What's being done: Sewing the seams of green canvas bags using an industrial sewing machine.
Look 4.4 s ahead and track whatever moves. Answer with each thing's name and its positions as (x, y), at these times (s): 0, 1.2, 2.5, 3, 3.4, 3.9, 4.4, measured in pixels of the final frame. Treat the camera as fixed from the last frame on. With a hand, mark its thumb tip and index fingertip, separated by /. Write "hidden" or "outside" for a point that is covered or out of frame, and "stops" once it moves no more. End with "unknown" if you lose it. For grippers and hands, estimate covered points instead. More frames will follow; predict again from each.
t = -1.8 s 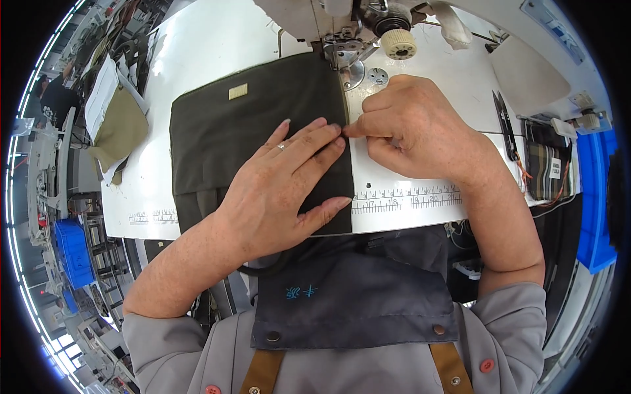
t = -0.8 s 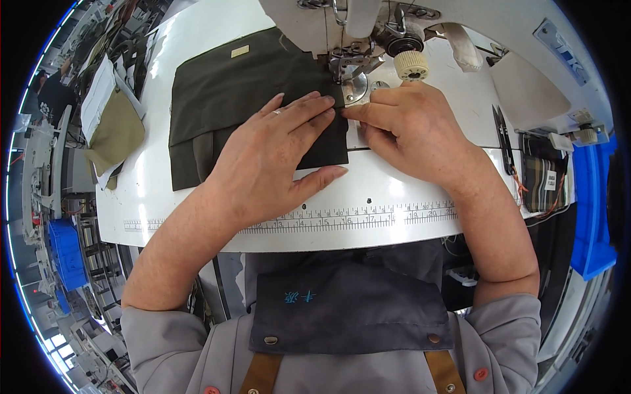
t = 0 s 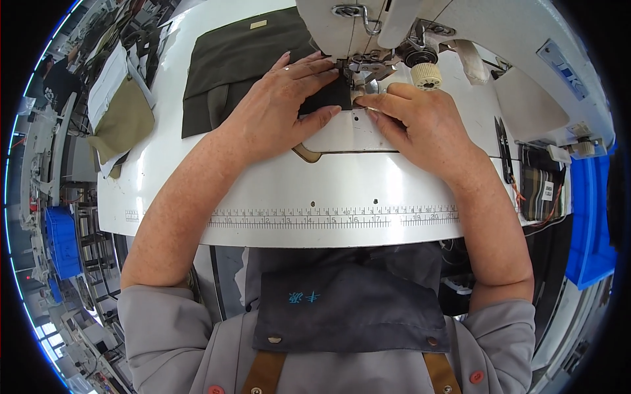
dark green canvas bag with handles: (258, 71) (254, 155) (117, 259) (154, 255) (153, 259) (164, 270) (172, 288)
left hand: (329, 109)/(332, 71) (251, 228)/(264, 234) (121, 269)/(122, 270) (167, 285)/(161, 284) (178, 271)/(166, 277) (197, 300)/(180, 297) (131, 268)/(122, 266)
right hand: (377, 115)/(365, 102) (401, 93)/(387, 81) (423, 80)/(413, 70) (420, 79)/(409, 68) (420, 74)/(409, 63) (417, 69)/(406, 59) (405, 97)/(395, 88)

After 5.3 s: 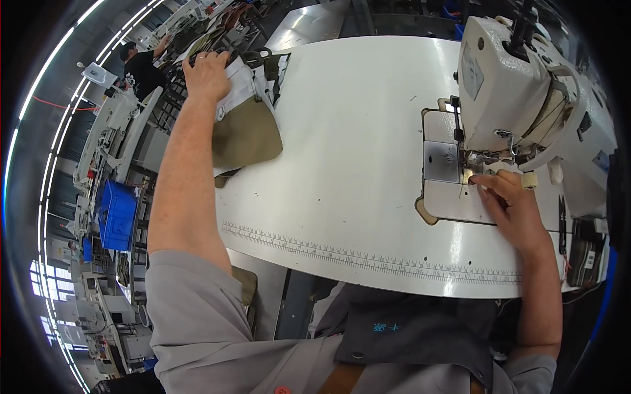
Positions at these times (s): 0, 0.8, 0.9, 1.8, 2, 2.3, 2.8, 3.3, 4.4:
dark green canvas bag with handles: (242, 116) (286, 242) (291, 239) (348, 192) (349, 191) (368, 229) stops
left hand: (217, 73)/(227, 60) (192, 117)/(215, 92) (214, 126)/(240, 103) (314, 98)/(330, 95) (400, 151)/(384, 115) (432, 242)/(445, 204) (432, 225)/(433, 217) (436, 224)/(433, 218) (432, 248)/(439, 212)
right hand: (485, 194)/(478, 183) (479, 189)/(471, 176) (479, 189)/(470, 175) (475, 190)/(468, 176) (476, 192)/(469, 177) (474, 198)/(468, 183) (464, 227)/(455, 219) stops

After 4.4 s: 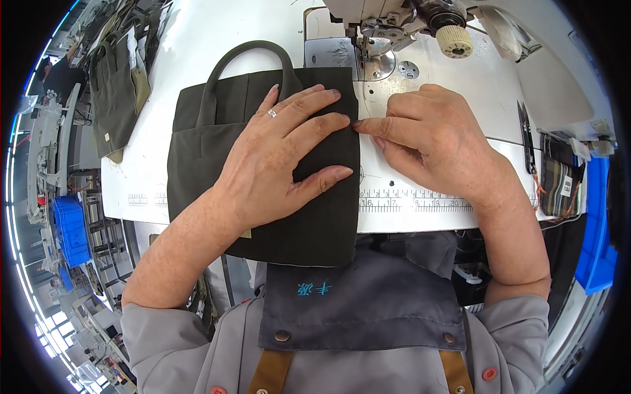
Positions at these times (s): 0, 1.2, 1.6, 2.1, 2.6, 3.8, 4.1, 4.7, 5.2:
dark green canvas bag with handles: (264, 163) (281, 117) (283, 113) (283, 112) (279, 101) (277, 102) stops
left hand: (341, 170)/(341, 123) (357, 90)/(351, 54) (359, 88)/(352, 52) (359, 89)/(350, 52) (350, 78)/(338, 45) (352, 187)/(356, 78) (353, 186)/(356, 81) (353, 152)/(362, 95) (345, 151)/(363, 93)
right hand: (384, 139)/(373, 131) (382, 92)/(375, 70) (381, 91)/(376, 70) (391, 83)/(391, 79) (389, 105)/(383, 90) (371, 120)/(381, 100) (378, 118)/(383, 98) (393, 98)/(383, 82) (391, 102)/(381, 83)

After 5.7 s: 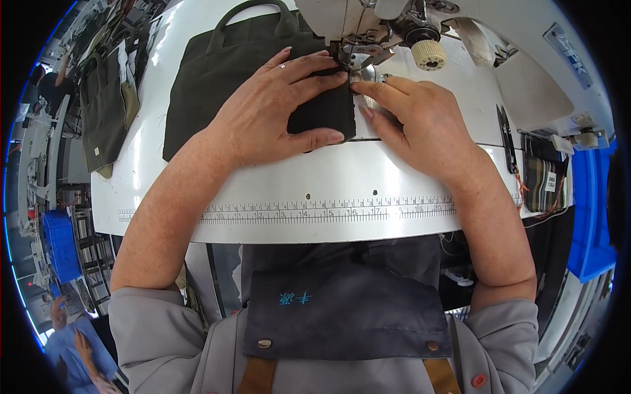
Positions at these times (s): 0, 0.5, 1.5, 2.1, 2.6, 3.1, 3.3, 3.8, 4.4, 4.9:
dark green canvas bag with handles: (256, 84) (259, 87) (241, 78) (243, 79) (240, 79) (255, 84) (255, 82) (251, 56) (245, 52) (245, 143)
left hand: (328, 133)/(342, 77) (322, 140)/(330, 130) (330, 138)/(335, 129) (335, 134)/(334, 129) (331, 130)/(339, 120) (331, 143)/(334, 132) (327, 148)/(336, 135) (321, 105)/(339, 90) (317, 89)/(337, 74) (319, 127)/(341, 91)
right hand: (369, 110)/(362, 89) (366, 135)/(359, 116) (354, 123)/(358, 115) (354, 128)/(356, 118) (352, 127)/(357, 117) (355, 135)/(360, 128) (360, 137)/(361, 130) (364, 112)/(356, 91) (363, 110)/(360, 86) (361, 108)/(358, 86)

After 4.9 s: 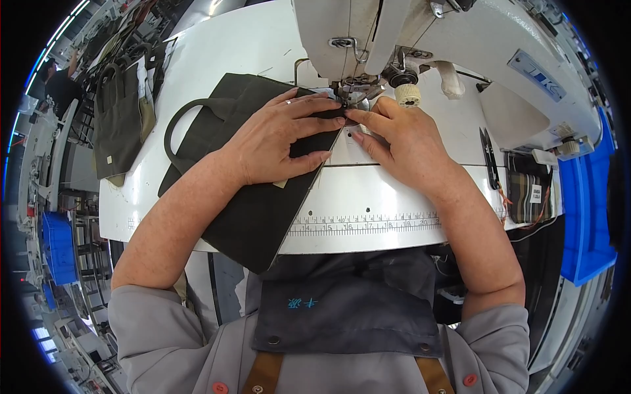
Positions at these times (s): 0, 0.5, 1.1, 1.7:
dark green canvas bag with handles: (254, 165) (263, 174) (270, 177) (274, 171)
left hand: (320, 153)/(340, 121) (333, 151)/(343, 114) (338, 153)/(346, 117) (330, 151)/(335, 107)

